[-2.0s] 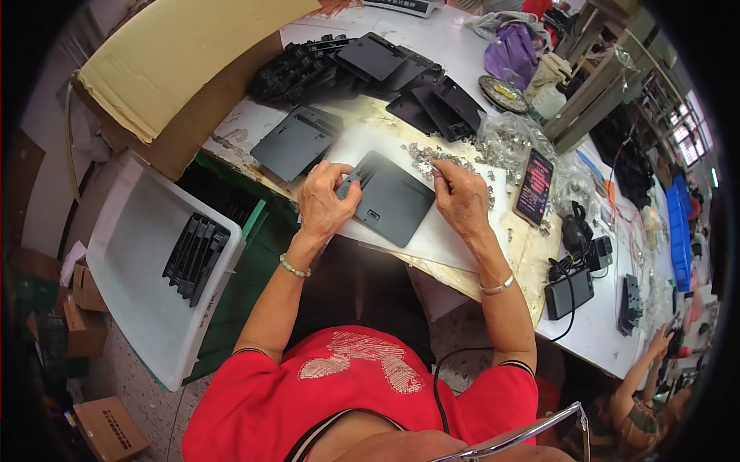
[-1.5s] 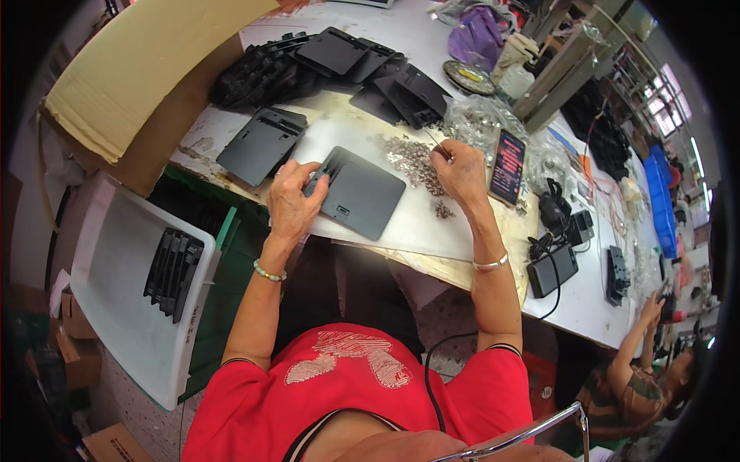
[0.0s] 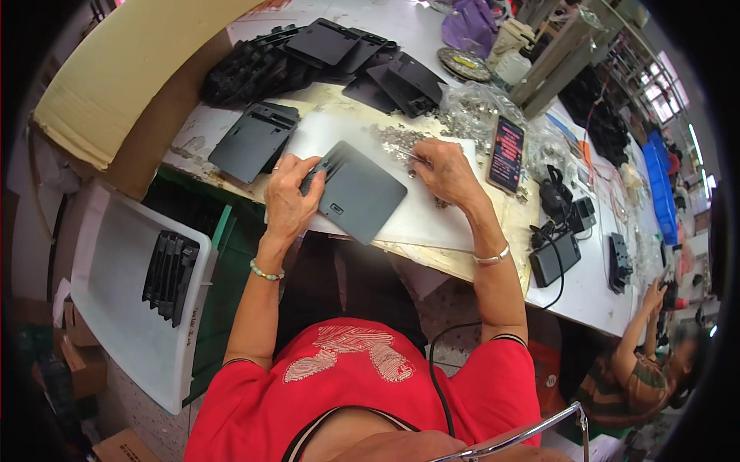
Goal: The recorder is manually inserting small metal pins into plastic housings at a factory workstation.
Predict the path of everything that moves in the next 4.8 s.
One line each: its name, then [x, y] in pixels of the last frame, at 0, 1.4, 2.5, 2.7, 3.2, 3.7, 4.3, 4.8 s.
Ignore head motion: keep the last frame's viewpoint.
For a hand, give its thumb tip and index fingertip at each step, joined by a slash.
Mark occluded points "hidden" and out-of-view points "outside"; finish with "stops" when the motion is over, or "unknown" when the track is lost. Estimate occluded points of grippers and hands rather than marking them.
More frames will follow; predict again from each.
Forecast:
thin metal rod tool: [404, 151] [376, 150] [368, 153] [365, 149] [358, 141] [352, 134] [362, 132] [375, 140]
left hand: [321, 174]/[317, 161] [370, 161]/[371, 159] [332, 160]/[327, 145] [331, 162]/[327, 150] [336, 163]/[333, 149] [338, 163]/[333, 151] [339, 165]/[336, 152] [342, 156]/[333, 151]
right hand: [417, 163]/[418, 156] [388, 160]/[392, 154] [374, 169]/[381, 169] [368, 158]/[374, 157] [364, 144]/[372, 144] [362, 145]/[371, 143] [361, 147]/[371, 143] [390, 154]/[375, 153]

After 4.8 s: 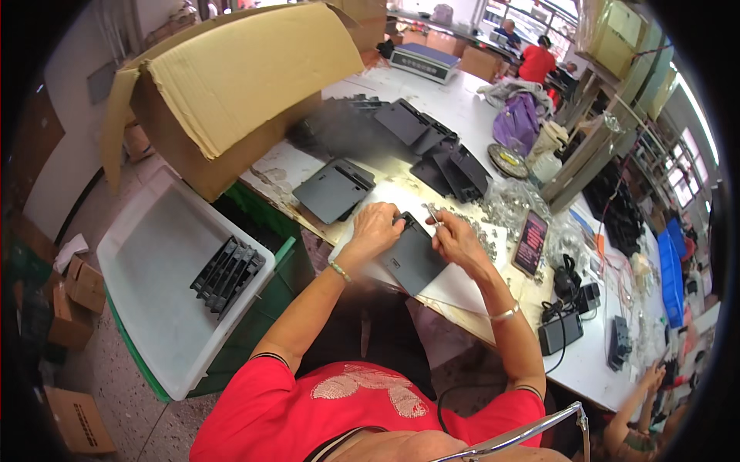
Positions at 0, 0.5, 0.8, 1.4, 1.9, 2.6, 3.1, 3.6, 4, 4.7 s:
dark plastic housing plate: [410, 254] [408, 234] [403, 236] [400, 238] [400, 240] [399, 235] [401, 235] [405, 236] [418, 230] [402, 250]
thin metal rod tool: [432, 215] [429, 209] hidden hidden hidden hidden hidden hidden [459, 203] [399, 284]
left hand: [402, 222]/[395, 217] [378, 221]/[374, 207] [382, 229]/[377, 219] [383, 230]/[379, 224] [386, 237]/[379, 225] [383, 234]/[378, 222] [381, 236]/[378, 222] [379, 232]/[377, 219] [379, 227]/[381, 212] [372, 234]/[370, 213]
right hand: [442, 229]/[430, 226] [440, 224]/[431, 212] [412, 234]/[404, 223] [406, 235]/[391, 225] [404, 237]/[395, 233] [405, 239]/[388, 229] [397, 240]/[390, 235] [420, 227]/[417, 219] [449, 221]/[455, 224] [419, 288]/[415, 280]

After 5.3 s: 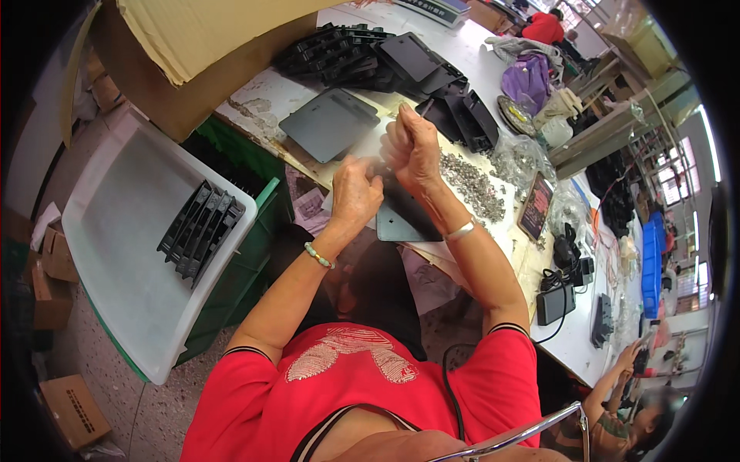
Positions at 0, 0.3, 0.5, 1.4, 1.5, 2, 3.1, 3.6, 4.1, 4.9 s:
thin metal rod tool: [427, 109] [394, 117] [395, 120] [462, 121] [460, 122] [436, 122] hidden hidden hidden hidden
left hand: [378, 179]/[375, 164] [377, 178]/[373, 170] [379, 178]/[373, 170] [379, 170]/[377, 162] [379, 170]/[377, 163] [381, 174]/[377, 165] [395, 175]/[396, 164] stops
right hand: [406, 105]/[412, 142] [380, 111]/[388, 150] [377, 114]/[381, 153] [449, 112]/[445, 144] [445, 113]/[441, 146] [419, 115]/[416, 148] unknown

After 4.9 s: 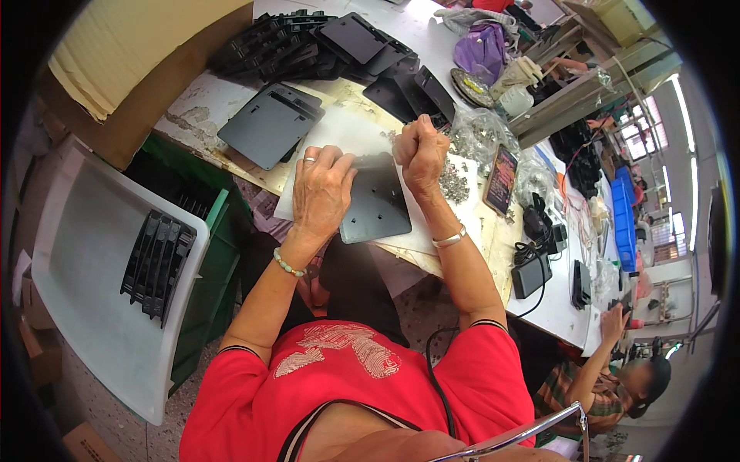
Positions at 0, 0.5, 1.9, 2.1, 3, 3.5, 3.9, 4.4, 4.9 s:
dark plastic housing plate: [371, 200] [370, 199] [358, 146] [350, 153] [366, 148] [353, 158] [342, 169] [337, 171] [349, 166]
thin metal rod tool: hidden hidden [412, 103] [400, 111] [408, 118] [413, 122] [402, 130] [397, 132] [404, 131]
left hand: [352, 173]/[352, 158] [351, 172]/[351, 159] [318, 123]/[313, 109] [314, 130]/[316, 122] [341, 155]/[344, 157] [331, 167]/[343, 168] [316, 176]/[332, 175] [299, 186]/[306, 176] [316, 198]/[313, 182]
right hand: [427, 115]/[418, 151] [431, 111]/[422, 144] [387, 125]/[387, 132] [376, 131]/[382, 144] [391, 129]/[387, 134] [388, 134]/[385, 145] [379, 140]/[376, 154] [375, 143]/[366, 152] [380, 136]/[368, 145]

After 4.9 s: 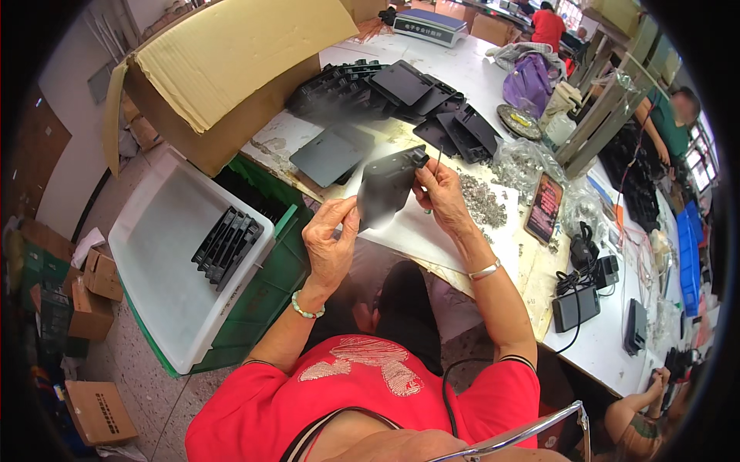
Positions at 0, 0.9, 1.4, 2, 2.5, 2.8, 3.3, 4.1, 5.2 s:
dark plastic housing plate: [387, 188] [342, 157] [336, 153] [342, 151] [331, 152] stops
dark plastic housing plate: [400, 84] [400, 84] [400, 84] [400, 84] [400, 84] [411, 85] [421, 73] [393, 221] [418, 213]
thin metal rod tool: [438, 161] [421, 172] [418, 172] [414, 175] [399, 174] [400, 176] [422, 164] [457, 147] [451, 154]
left hand: [357, 211]/[356, 197] [307, 144]/[309, 149] [314, 130]/[310, 130] [360, 168]/[342, 128] [406, 102]/[389, 78] [416, 109]/[399, 70] [423, 101]/[401, 56] [368, 211]/[362, 188] [386, 209]/[380, 182]
right hand: [417, 165]/[409, 174] [399, 187]/[394, 192] [399, 188]/[394, 192] [399, 196]/[393, 198] [393, 196]/[388, 198] [395, 196]/[391, 201] [408, 180]/[402, 185] [445, 166]/[442, 168] [441, 171]/[439, 179]

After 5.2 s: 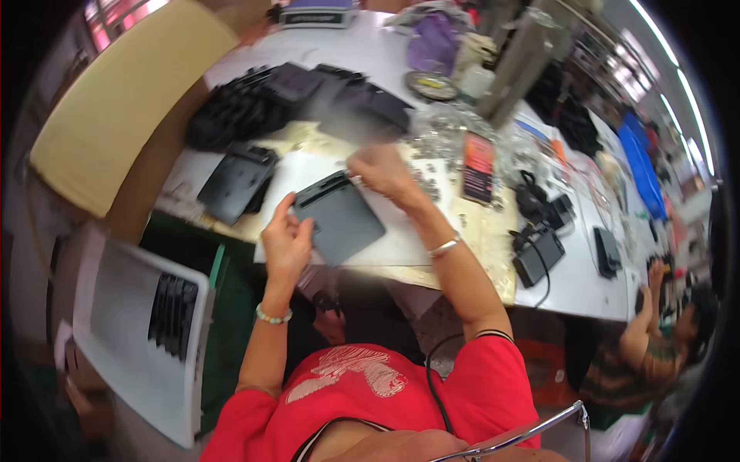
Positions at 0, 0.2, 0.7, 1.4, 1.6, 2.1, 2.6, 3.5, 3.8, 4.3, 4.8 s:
dark plastic housing plate: [339, 218] [333, 220] [332, 223] [326, 230] [320, 230] [325, 233] [325, 233] [319, 229] [317, 229] [322, 231] [328, 227]
thin metal rod tool: [357, 144] [355, 146] [350, 156] [329, 171] [325, 173] [310, 201] [314, 202] [322, 205] [316, 202] [318, 175] [317, 206]
left hand: [307, 222]/[293, 196] [309, 222]/[289, 199] [309, 222]/[291, 202] [305, 222]/[294, 205] [306, 220]/[294, 203] [304, 224]/[302, 219] [311, 222]/[307, 212] [302, 222]/[294, 204] stops
right hand: [351, 165]/[352, 172] [338, 178]/[343, 185] [333, 185]/[336, 189] [312, 205]/[323, 209] [313, 205]/[323, 208] [308, 214]/[313, 212] [315, 209]/[323, 219] [312, 211]/[321, 207] [311, 212]/[319, 209] [311, 208]/[320, 205] [337, 207]/[321, 201]

